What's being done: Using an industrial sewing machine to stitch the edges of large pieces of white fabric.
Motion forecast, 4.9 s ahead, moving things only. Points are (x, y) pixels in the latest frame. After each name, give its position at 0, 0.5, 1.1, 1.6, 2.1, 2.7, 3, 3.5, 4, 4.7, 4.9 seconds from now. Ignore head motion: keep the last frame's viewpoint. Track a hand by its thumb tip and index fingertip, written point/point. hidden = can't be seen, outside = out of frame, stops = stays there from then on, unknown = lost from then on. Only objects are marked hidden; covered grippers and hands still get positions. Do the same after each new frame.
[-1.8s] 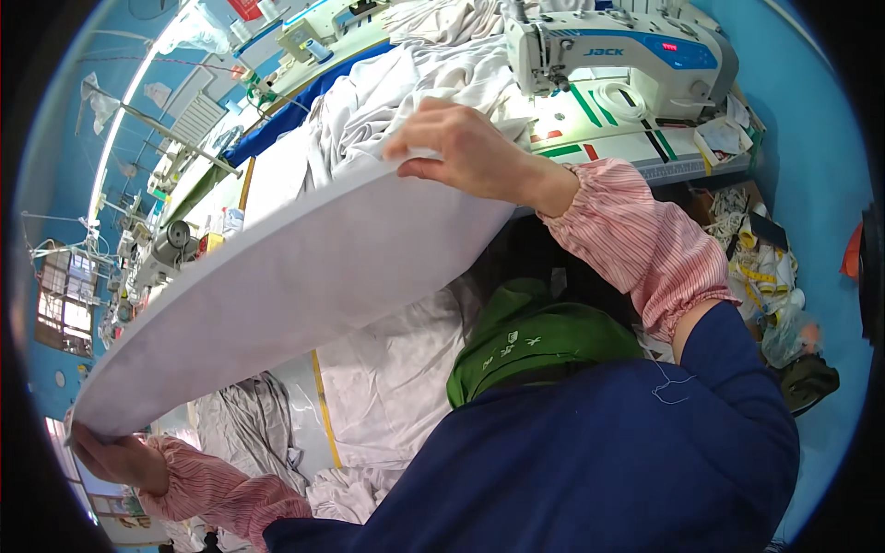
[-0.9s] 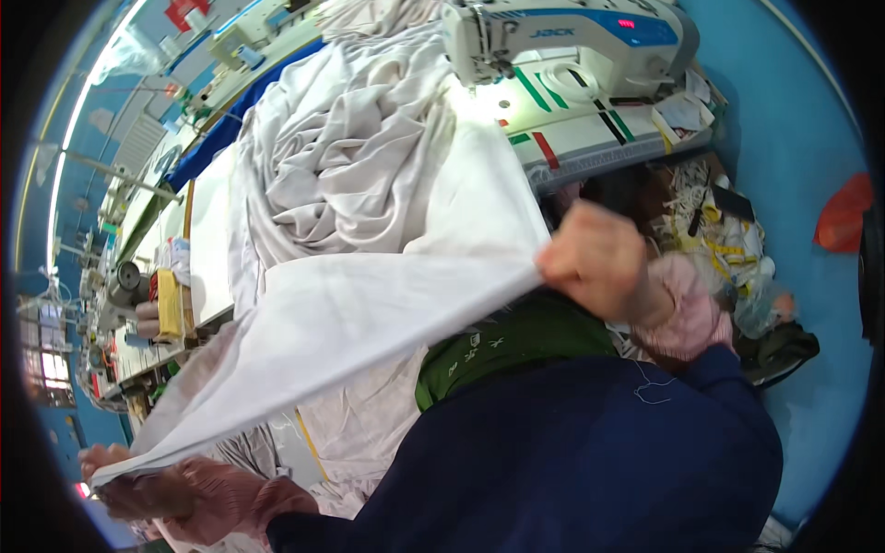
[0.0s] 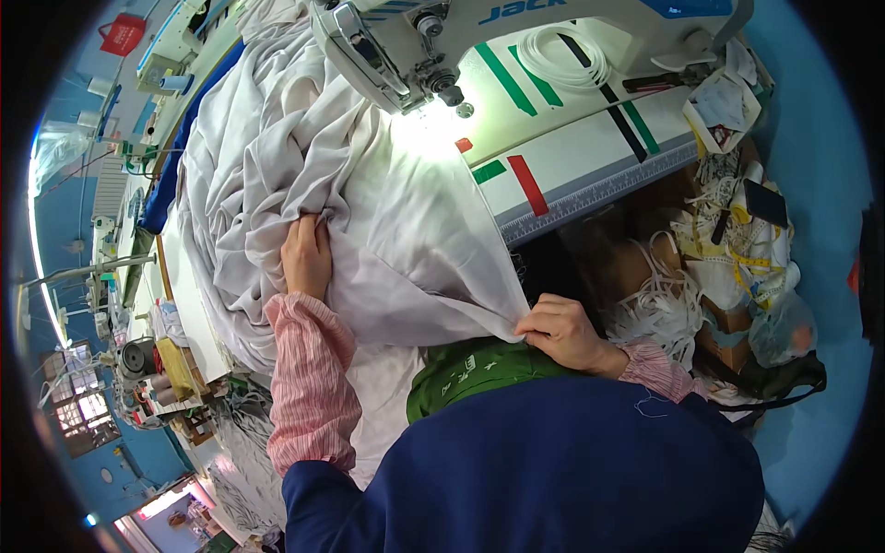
large white fabric sheet: (332, 200) (325, 179) (309, 160) (293, 134) (287, 271) (337, 376) (331, 372) (324, 219) (317, 183) (314, 192) (314, 190)
left hand: (321, 222)/(319, 213) (304, 182)/(302, 167) (274, 147)/(275, 137) (260, 117)/(258, 115) (360, 519)/(346, 509) (474, 501)/(490, 505) (475, 506)/(493, 512) (430, 334)/(437, 321) (389, 225)/(393, 220) (498, 314)/(509, 296) (488, 275)/(492, 261)
right hand: (525, 336)/(520, 331) (508, 284)/(501, 277) (466, 204)/(461, 195) (438, 147)/(436, 139) (447, 139)/(438, 125) (495, 335)/(492, 340) (493, 359)/(490, 363) (532, 323)/(537, 321) (508, 271)/(512, 265) (465, 184)/(475, 184) (449, 155)/(460, 150)

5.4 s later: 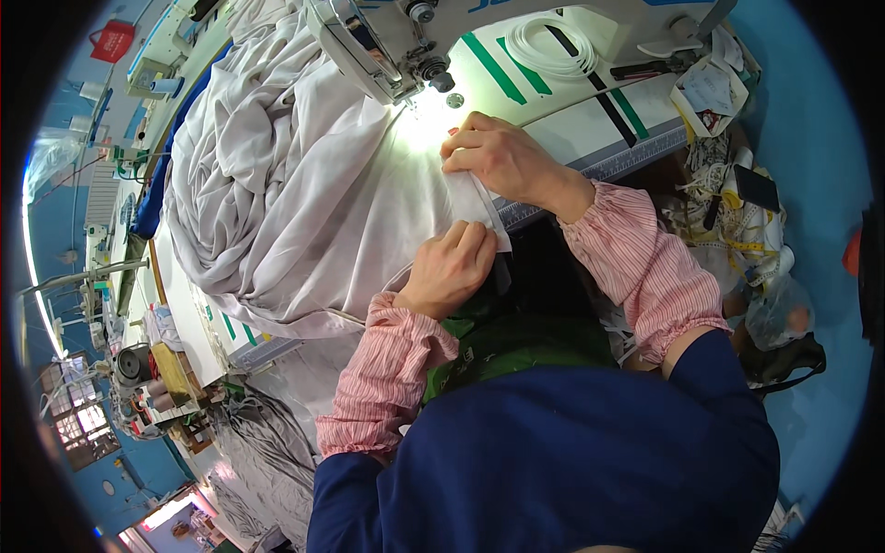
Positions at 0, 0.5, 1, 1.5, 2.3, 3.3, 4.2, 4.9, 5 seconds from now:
large white fabric sheet: (304, 187) (302, 187) (302, 186) (297, 191) (305, 186) (308, 181) (333, 189) (322, 243) (320, 245)
left hand: (482, 247)/(483, 240) (467, 229)/(467, 220) (465, 227)/(467, 218) (460, 224)/(461, 218) (441, 179)/(430, 143) (452, 184)/(434, 140) (418, 255)/(409, 215) (360, 348)/(347, 329) (350, 349)/(342, 342)
right hand: (463, 168)/(452, 166) (461, 160)/(445, 157) (460, 156)/(439, 151) (490, 220)/(462, 202) (521, 287)/(503, 285) (527, 292)/(513, 283) (519, 266)/(510, 259) (539, 259)/(534, 256) (541, 256)/(536, 253)

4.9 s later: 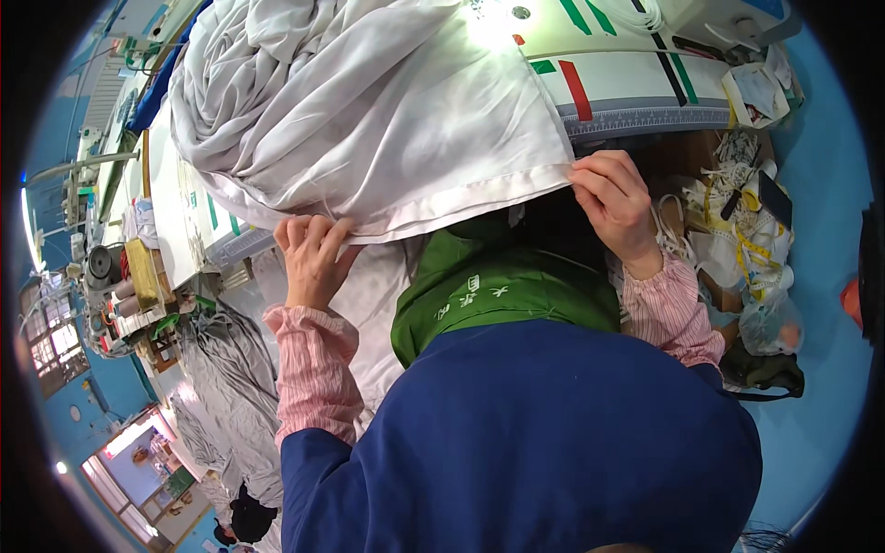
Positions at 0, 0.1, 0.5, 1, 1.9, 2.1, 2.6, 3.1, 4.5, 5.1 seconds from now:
large white fabric sheet: (346, 118) (345, 117) (342, 116) (345, 97) (356, 95) (352, 90) (354, 86) (346, 79) (335, 80) (339, 75)
left hand: (356, 250)/(347, 225) (345, 248)/(339, 237) (289, 240)/(285, 227) (232, 232)/(229, 231) (265, 274)/(268, 267) (275, 271)/(279, 264) (281, 268)/(284, 261) (278, 258)/(282, 250) (271, 238)/(273, 229) (271, 237)/(275, 225)
right hand: (577, 182)/(577, 174) (580, 180)/(580, 172) (588, 175)/(587, 169) (576, 166)/(579, 162) (559, 195)/(561, 193) (555, 199)/(558, 194) (557, 198)/(558, 194) (557, 185)/(558, 181) outside outside

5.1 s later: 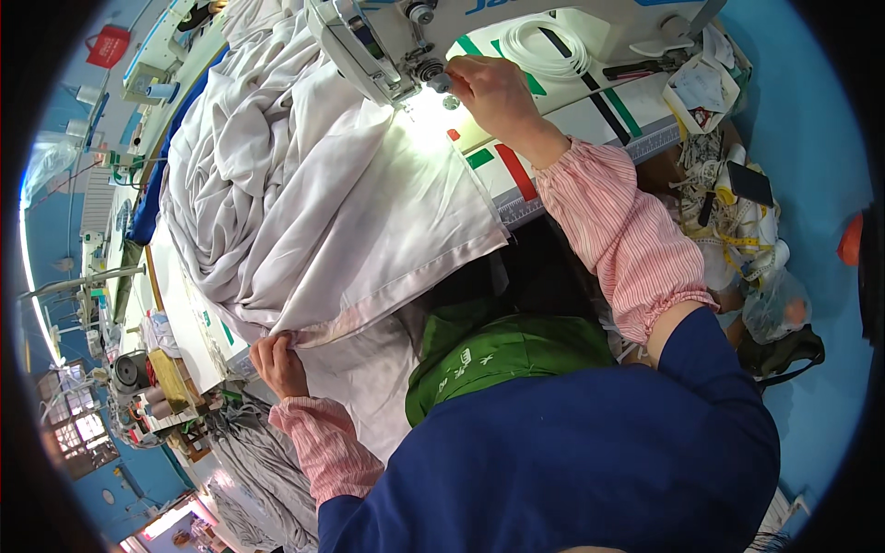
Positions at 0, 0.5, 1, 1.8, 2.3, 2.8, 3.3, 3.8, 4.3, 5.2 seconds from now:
large white fabric sheet: (311, 187) (301, 194) (306, 195) (306, 195) (306, 195) (306, 195) (306, 195) (303, 196) (289, 187) (295, 178)
small white label: hidden hidden hidden (520, 246) (520, 243) (507, 254) (490, 240) (442, 156) (418, 127) (419, 126)
left hand: (283, 347)/(284, 338) (284, 358)/(285, 345) (370, 316)/(394, 296) (500, 238)/(520, 235) (499, 241)/(524, 229) (492, 237)/(496, 240) (468, 254)/(481, 232) (426, 173)/(435, 156) (398, 145)/(407, 131) (398, 140)/(405, 127)
right hand: (445, 81)/(450, 75) (506, 156)/(513, 141) (681, 106)/(675, 96) (531, 271)/(541, 263) (532, 239)/(538, 241) (519, 236)/(523, 227) (491, 221)/(493, 225) (508, 239)/(489, 237) (502, 248)/(492, 241) (501, 245)/(489, 235)

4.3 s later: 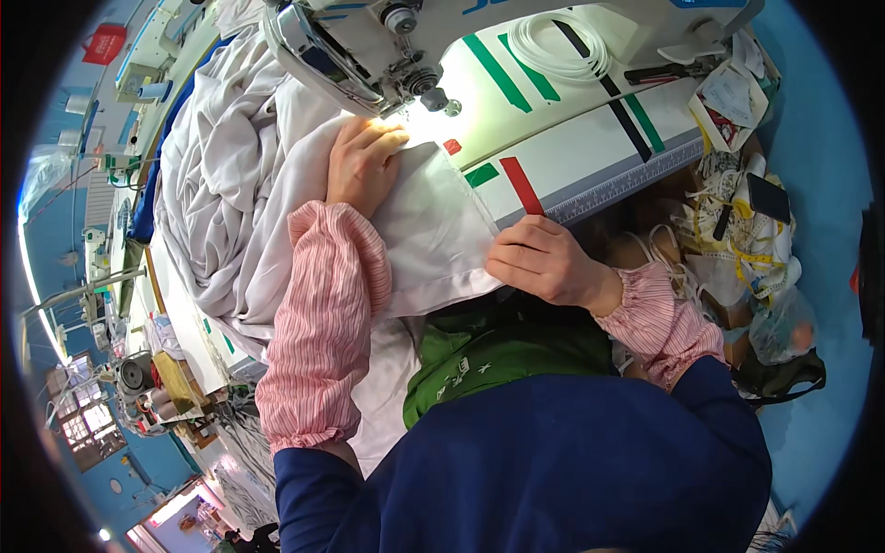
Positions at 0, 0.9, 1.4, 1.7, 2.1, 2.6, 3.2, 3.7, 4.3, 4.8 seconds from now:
large white fabric sheet: (283, 194) (289, 183) (277, 176) (293, 195) (290, 219) (284, 219) (292, 199) (285, 185) (267, 167) (275, 168)
left hand: (396, 150)/(406, 137) (396, 146)/(404, 132) (373, 122)/(377, 114) (367, 270)/(355, 222) (311, 347)/(300, 330) (267, 362)/(266, 359) (289, 355)/(290, 350) (275, 334)/(275, 328) (248, 291)/(246, 278) (249, 319)/(245, 302)
right hand: (507, 270)/(497, 264) (507, 267)/(494, 257) (496, 212)/(486, 205) (498, 211)/(485, 200) (499, 216)/(488, 212) (505, 208)/(494, 204) (499, 239)/(486, 228) (480, 209)/(469, 201) (452, 171)/(435, 160) (540, 78)/(543, 72)

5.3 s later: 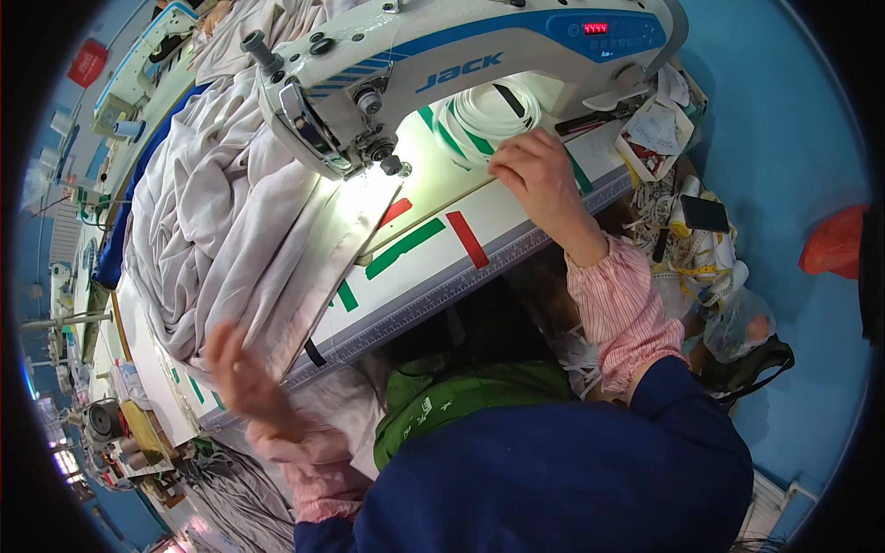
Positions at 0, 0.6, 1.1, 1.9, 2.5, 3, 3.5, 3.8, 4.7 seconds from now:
large white fabric sheet: (235, 235) (235, 235) (235, 235) (235, 235) (235, 235) (230, 243) (226, 223) (230, 221) (223, 214)
left hand: (242, 349)/(240, 327) (458, 214)/(463, 193) (436, 116)/(435, 102) (453, 211)/(458, 203) (393, 226)/(393, 213) (359, 212)/(360, 203) (338, 226)/(345, 207) (341, 228)/(351, 202) (331, 225)/(343, 201)
right hand: (497, 168)/(503, 162) (493, 181)/(499, 174) (494, 157)/(497, 151) (468, 104)/(468, 98) (428, 221)/(419, 192) (409, 189)/(406, 180) (421, 203)/(413, 196) (437, 179)/(423, 168) (408, 204)/(423, 166)

